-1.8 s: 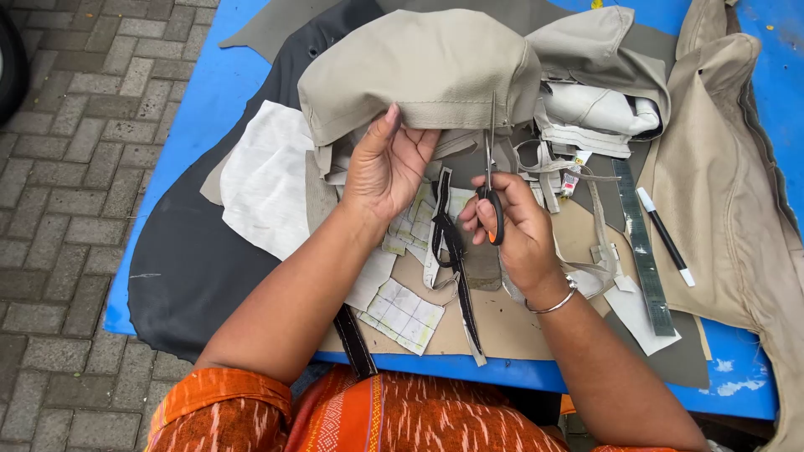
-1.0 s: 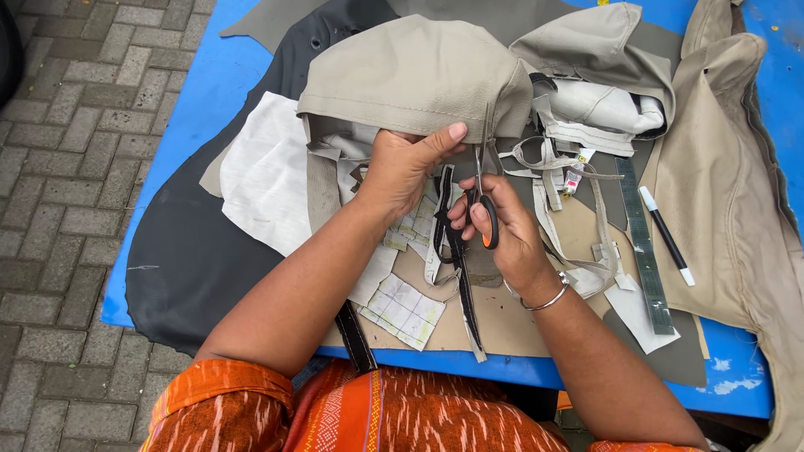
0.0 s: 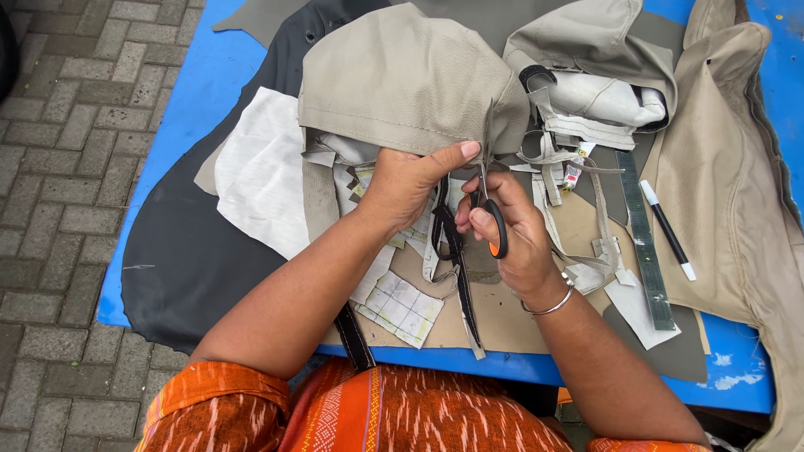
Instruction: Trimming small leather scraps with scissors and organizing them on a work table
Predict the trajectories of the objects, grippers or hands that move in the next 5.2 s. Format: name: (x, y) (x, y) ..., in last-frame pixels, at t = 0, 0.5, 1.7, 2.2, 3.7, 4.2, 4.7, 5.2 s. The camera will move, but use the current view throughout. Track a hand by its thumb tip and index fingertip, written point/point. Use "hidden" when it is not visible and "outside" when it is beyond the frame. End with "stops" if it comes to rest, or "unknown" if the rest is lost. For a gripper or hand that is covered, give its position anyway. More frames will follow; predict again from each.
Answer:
beige leather headrest cover: (412, 83) (416, 85) (389, 69) (389, 74) (492, 123) (471, 109) (524, 128) (493, 178)
black and orange scissors: (485, 188) (489, 188) (486, 198) (486, 196) (547, 144) (554, 135) (549, 135) (572, 142)
grey-brown rectangular scrap: (480, 261) (480, 261) (480, 261) (480, 261) (480, 261) (480, 261) (480, 261) (527, 226)
left hand: (481, 151)/(472, 116) (479, 154)/(474, 138) (430, 109)/(420, 104) (436, 114)/(425, 105) (466, 95)/(443, 82) (452, 113)/(440, 95) (526, 142)/(506, 130) (391, 209)/(362, 155)
right hand: (475, 211)/(468, 186) (485, 203)/(466, 188) (498, 222)/(468, 205) (496, 222)/(471, 199) (518, 172)/(548, 142) (534, 162)/(564, 145) (543, 166)/(563, 143) (442, 264)/(444, 211)

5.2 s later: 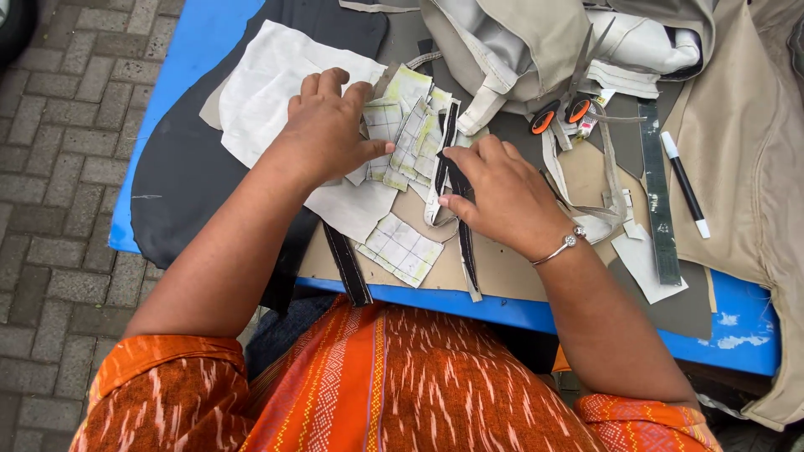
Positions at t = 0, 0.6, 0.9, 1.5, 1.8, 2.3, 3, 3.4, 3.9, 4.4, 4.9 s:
black stitched seam strip: (455, 188) (505, 145) (486, 138) (541, 97) (541, 97) (541, 97) hidden hidden hidden hidden hidden
grey-brown rectangular scrap: (534, 160) (587, 127) (617, 109) (590, 113) (608, 101) (611, 143) stops
long beige seam strip: (597, 226) (569, 211) (584, 206) (635, 189) stops
small black scrap with grid backing: hidden (515, 145) (513, 136) (514, 134) (514, 133) (517, 134) (480, 149) (485, 144) (490, 139) (496, 133) (487, 132)
small black scrap with grid backing: (461, 136) (461, 136) (461, 136) (461, 136) (461, 136) (461, 136) (471, 83) (460, 74) stops
left hand: (394, 147)/(368, 90) (430, 179)/(429, 108) (442, 189)/(441, 132) (433, 137)/(442, 118) (459, 146)/(467, 125) (447, 131)/(461, 118) (458, 154)/(460, 142) (466, 169)/(465, 161) (470, 166)/(473, 129) (470, 158)/(472, 146) (472, 152)/(470, 143)
right hand: (444, 205)/(449, 151) (553, 125)/(543, 114) (507, 116)/(545, 73) (466, 182)/(470, 158) (521, 165)/(526, 128) (515, 156)/(523, 132) (488, 158)/(490, 161) (511, 130)/(520, 112) (501, 133)/(504, 131) (496, 168)/(503, 134) (486, 169)/(487, 150)

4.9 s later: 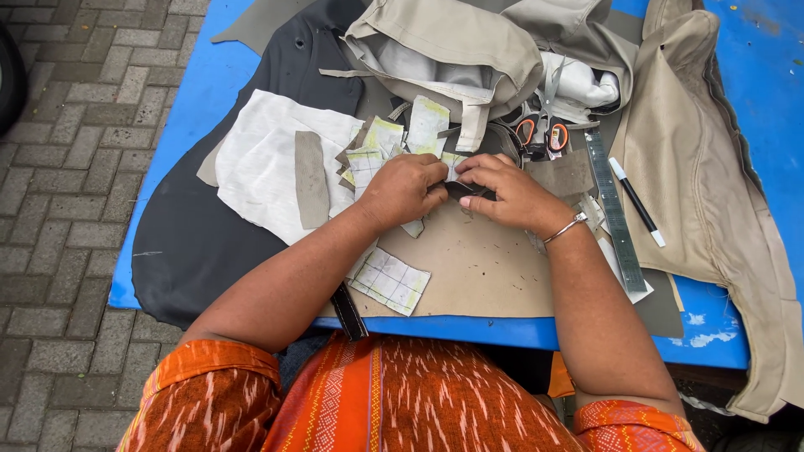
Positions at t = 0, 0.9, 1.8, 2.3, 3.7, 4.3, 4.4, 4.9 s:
small black scrap with grid backing: (457, 171) (457, 168) (450, 164) (454, 168) (467, 113) (480, 167) (485, 161) (493, 153)
small black scrap with grid backing: (428, 124) (428, 124) (428, 124) (428, 124) (427, 129) (440, 145) (445, 157) (450, 166)
left hand: (446, 189)/(443, 181) (450, 211)/(449, 179) (456, 210)/(451, 176) (453, 204)/(452, 172) (420, 160)/(422, 154) (436, 161)/(439, 158) (436, 160)/(439, 157) (442, 166)/(446, 163)
right hand: (460, 203)/(459, 186) (463, 173)/(465, 154) (466, 185)/(453, 167) (467, 187)/(455, 167) (464, 143)/(464, 119) (480, 185)/(474, 161) (482, 180)/(479, 153) (502, 173)/(496, 158)

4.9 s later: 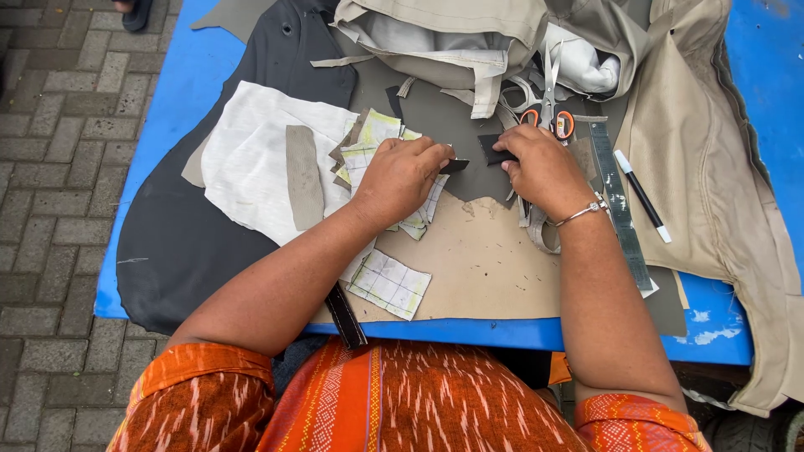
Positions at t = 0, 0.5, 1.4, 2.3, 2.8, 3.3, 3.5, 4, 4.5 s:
small black scrap with grid backing: (452, 164) (453, 164) (452, 158) (445, 157) (451, 159) (452, 163) (448, 160) (451, 162) (492, 150)
left hand: (442, 162)/(447, 158) (446, 162)/(445, 143) (474, 241)/(458, 183) (472, 221)/(457, 177) (473, 222)/(454, 176) (471, 228)/(453, 181) (470, 225)/(451, 181) (435, 195)/(436, 169) (424, 196)/(429, 167)
right hand: (505, 167)/(498, 152) (460, 168)/(457, 157) (470, 165)/(469, 147) (467, 174)/(452, 161) (474, 200)/(462, 176) (463, 221)/(462, 190) (475, 180)/(462, 175) (467, 184)/(455, 164) (512, 163)/(498, 156)

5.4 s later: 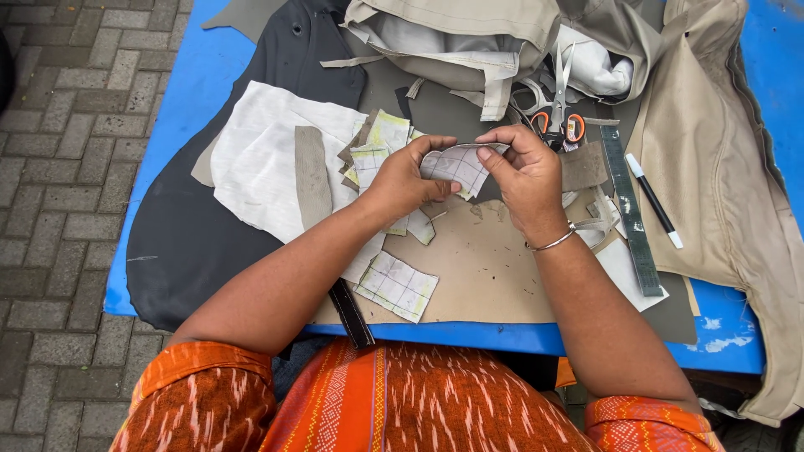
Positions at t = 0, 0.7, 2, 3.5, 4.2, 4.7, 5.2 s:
rectangular black scrap with grid backing: (457, 167) (441, 164) (452, 172) (500, 125) (508, 128) stops
small black scrap with grid backing: hidden hidden (418, 143) (418, 149) (449, 193) (456, 167) (455, 167)
left hand: (462, 190)/(456, 140) (442, 141)/(447, 139) (449, 197)/(448, 172) (412, 200)/(412, 161) (450, 175)/(450, 153) (434, 190)/(440, 181) (435, 191)/(440, 188)
right hand: (479, 147)/(481, 138) (470, 167)/(454, 170) (462, 184)/(456, 175) (520, 150)/(517, 129) (464, 173)/(457, 154) (467, 175)/(465, 173) (459, 183)/(457, 185)

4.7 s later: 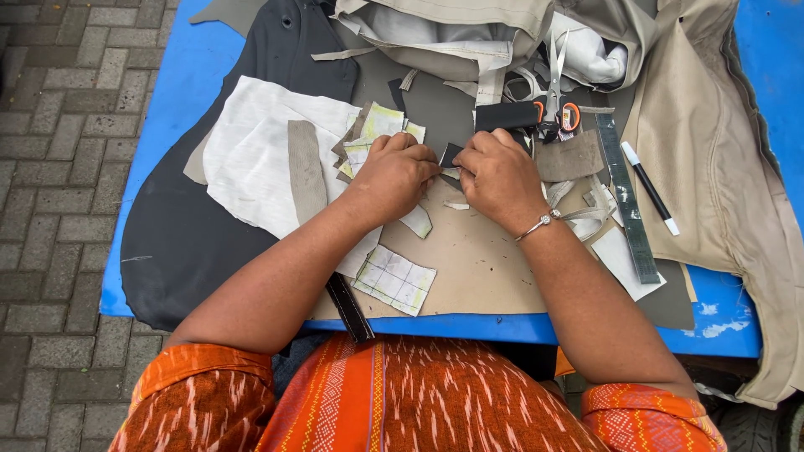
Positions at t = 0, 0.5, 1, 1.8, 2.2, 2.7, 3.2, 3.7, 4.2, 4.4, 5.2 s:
small black scrap with grid backing: (451, 159) (450, 160) (452, 166) (447, 165) (505, 99) (497, 123) stops
small black scrap with grid backing: (383, 122) (383, 122) (383, 122) (383, 122) (388, 125) (410, 148) (447, 161) (452, 175) stops
left hand: (430, 183)/(435, 174) (430, 184)/(436, 181) (432, 175)/(436, 175) (427, 176)/(431, 179) (386, 160)/(385, 130) (409, 129)/(414, 118) (376, 134)/(399, 86) (432, 198)/(432, 190) (437, 189)/(441, 178) (436, 182)/(441, 178) (436, 182)/(435, 186)
right hand: (463, 168)/(461, 165) (455, 176)/(452, 178) (467, 171)/(449, 165) (455, 164)/(448, 142) (511, 117)/(505, 94) (444, 162)/(445, 131) (463, 154)/(467, 148) (477, 178)/(469, 171) (463, 184)/(468, 183) (469, 190)/(464, 177) (472, 186)/(458, 175)

